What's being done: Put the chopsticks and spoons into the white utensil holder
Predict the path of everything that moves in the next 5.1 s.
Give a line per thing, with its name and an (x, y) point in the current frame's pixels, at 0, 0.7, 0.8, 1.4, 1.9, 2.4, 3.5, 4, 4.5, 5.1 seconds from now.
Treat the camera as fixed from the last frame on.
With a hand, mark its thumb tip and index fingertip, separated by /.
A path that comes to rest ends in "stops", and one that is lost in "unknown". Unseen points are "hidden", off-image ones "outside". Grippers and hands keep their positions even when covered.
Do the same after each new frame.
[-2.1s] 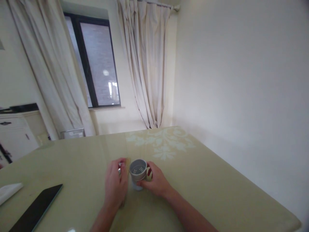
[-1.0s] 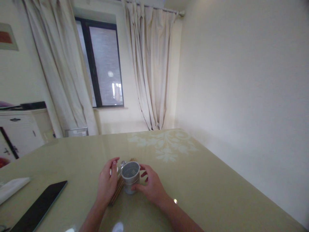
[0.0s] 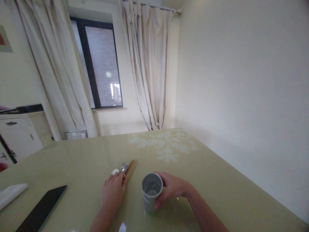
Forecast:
wooden chopstick: hidden (145, 171) (146, 172) (165, 161) (153, 172) (153, 172) (153, 172) (153, 172) hidden hidden
wooden chopstick: hidden hidden hidden hidden (137, 182) (145, 178) (157, 171) (156, 172) hidden hidden
wooden chopstick: hidden hidden hidden hidden hidden hidden hidden (144, 175) (178, 155) (166, 163)
left hand: (124, 179)/(125, 181) (139, 177)/(141, 181) (142, 179)/(144, 180) (129, 180)/(129, 182) (133, 183)/(135, 186) (143, 178)/(146, 178) (130, 183)/(131, 185) (141, 177)/(143, 178) (120, 179)/(123, 176) (123, 178)/(123, 179)
right hand: (158, 215)/(147, 189) (153, 164)/(149, 170) (150, 167)/(147, 172) (170, 152)/(165, 153) (153, 165)/(149, 169) (149, 168)/(148, 172) (156, 162)/(157, 165) (151, 166)/(151, 171) (185, 147)/(182, 147) (173, 153)/(170, 153)

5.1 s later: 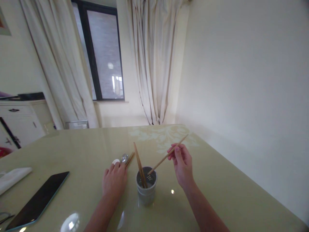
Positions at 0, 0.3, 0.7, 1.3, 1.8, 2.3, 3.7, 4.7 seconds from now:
wooden chopstick: (168, 155) (155, 164) hidden hidden hidden hidden hidden hidden
wooden chopstick: hidden hidden hidden (128, 169) (147, 166) (175, 152) hidden hidden
wooden chopstick: hidden hidden hidden hidden hidden hidden (172, 154) (154, 162)
left hand: (124, 168)/(124, 169) (137, 160)/(140, 165) (142, 163)/(148, 167) (125, 171)/(125, 173) (141, 172)/(145, 171) (122, 169)/(122, 169) (120, 169)/(123, 168) (134, 168)/(134, 169)
right hand: (176, 146)/(172, 147) (155, 157)/(152, 154) (151, 160)/(148, 161) (155, 156)/(151, 163) (148, 161)/(149, 168) (182, 143)/(179, 144) (179, 144)/(174, 143) (154, 158)/(153, 163)

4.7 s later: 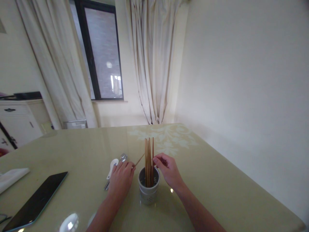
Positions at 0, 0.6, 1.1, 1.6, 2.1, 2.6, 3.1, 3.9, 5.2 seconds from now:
wooden chopstick: (134, 167) (133, 162) (151, 165) (172, 152) (165, 159) (158, 159) hidden hidden hidden
larger metal spoon: (123, 159) (123, 159) (123, 159) (123, 159) (123, 159) (123, 159) (123, 159) (122, 161) (155, 168)
left hand: (133, 167)/(133, 169) (132, 163)/(133, 164) (139, 173)/(147, 165) (134, 162)/(135, 156) (141, 163)/(145, 164) (145, 165)/(148, 164) (146, 165)/(149, 164) (117, 167)/(119, 168) (116, 164)/(117, 164)
right hand: (153, 157)/(152, 162) (153, 158)/(152, 159) (154, 165)/(151, 161) (183, 145)/(180, 148) (171, 148)/(168, 148) (158, 155)/(155, 151) (153, 158)/(151, 158) (157, 154)/(153, 158) (165, 152)/(161, 153)

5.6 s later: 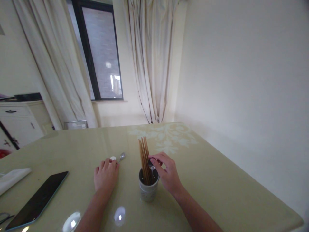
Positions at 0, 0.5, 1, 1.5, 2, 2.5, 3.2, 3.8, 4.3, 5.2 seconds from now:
white utensil holder: (149, 185) (149, 185) (149, 185) (149, 185) (149, 185) (149, 185) (149, 185) (150, 179) (173, 158) (181, 157)
larger metal spoon: (152, 167) (202, 158) stops
smaller metal spoon: (120, 159) (122, 153) (167, 155) (143, 164) (188, 150) stops
white ceramic spoon: (113, 159) (113, 159) (113, 159) (113, 159) (111, 162) (148, 165) (154, 169) (198, 168) stops
left hand: (116, 164)/(115, 164) (121, 158)/(122, 157) (138, 163)/(140, 160) (142, 163)/(145, 165) (110, 167)/(108, 170) (139, 174)/(145, 171) (145, 174)/(145, 164) (140, 170)/(141, 165) (141, 168)/(139, 159) (151, 186)/(158, 178)
right hand: (152, 159)/(147, 158) (158, 157)/(155, 150) (180, 146)/(175, 149) (149, 161)/(150, 158) (159, 154)/(157, 154) (156, 168)/(152, 160) (162, 157)/(158, 155) (141, 182)/(155, 150) (167, 154)/(180, 143) (133, 193)/(132, 180)

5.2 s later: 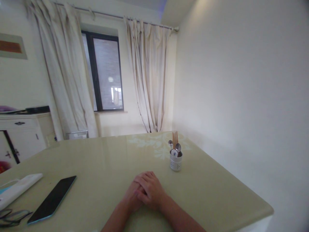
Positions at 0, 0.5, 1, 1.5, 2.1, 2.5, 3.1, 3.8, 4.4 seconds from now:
white utensil holder: (176, 161) (176, 161) (176, 161) (176, 161) (168, 162) (143, 179) (140, 185) (139, 188) (139, 188)
bundle of wooden chopsticks: (175, 143) (175, 143) (175, 143) (175, 143) (175, 143) (175, 143) (175, 143) (175, 143) (136, 158)
smaller metal spoon: (171, 146) (171, 146) (171, 146) (171, 146) (171, 146) (171, 146) (132, 163) (133, 168) (137, 170)
left hand: (150, 189)/(156, 182) (147, 188)/(154, 183) (148, 189)/(152, 186) (141, 175)/(136, 187) (140, 173)/(134, 184) (134, 174)/(134, 177) (135, 164)/(136, 167) (137, 166)/(139, 165) (140, 167)/(139, 164)
right hand: (134, 193)/(133, 182) (133, 190)/(133, 181) (133, 190)/(135, 181) (158, 162)/(164, 154) (162, 160)/(172, 151) (135, 188)/(145, 163) (140, 187)/(140, 169) (140, 191)/(139, 172) (139, 194)/(139, 169)

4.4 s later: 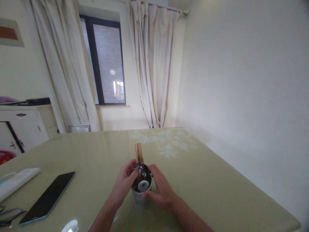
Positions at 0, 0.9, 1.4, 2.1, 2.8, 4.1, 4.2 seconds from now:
bundle of wooden chopsticks: (140, 161) (140, 166) (138, 166) (133, 164) (114, 173) (119, 168) (123, 165)
larger metal spoon: (145, 173) (150, 176) (152, 175) (152, 178) (153, 178) (154, 174) (154, 173)
smaller metal spoon: (140, 172) (143, 174) (143, 174) (144, 174) (144, 174) (145, 168) (145, 168)
left hand: (143, 167)/(142, 163) (144, 168)/(145, 165) (142, 168)/(144, 166) (139, 165)/(141, 164) (114, 159)/(115, 160) (131, 177)/(129, 166) (133, 179)/(132, 168)
right hand: (142, 199)/(141, 169) (142, 198)/(144, 169) (143, 184)/(145, 174) (141, 186)/(143, 180) (143, 182)/(143, 179) (147, 173)/(145, 174) (147, 172)/(145, 175)

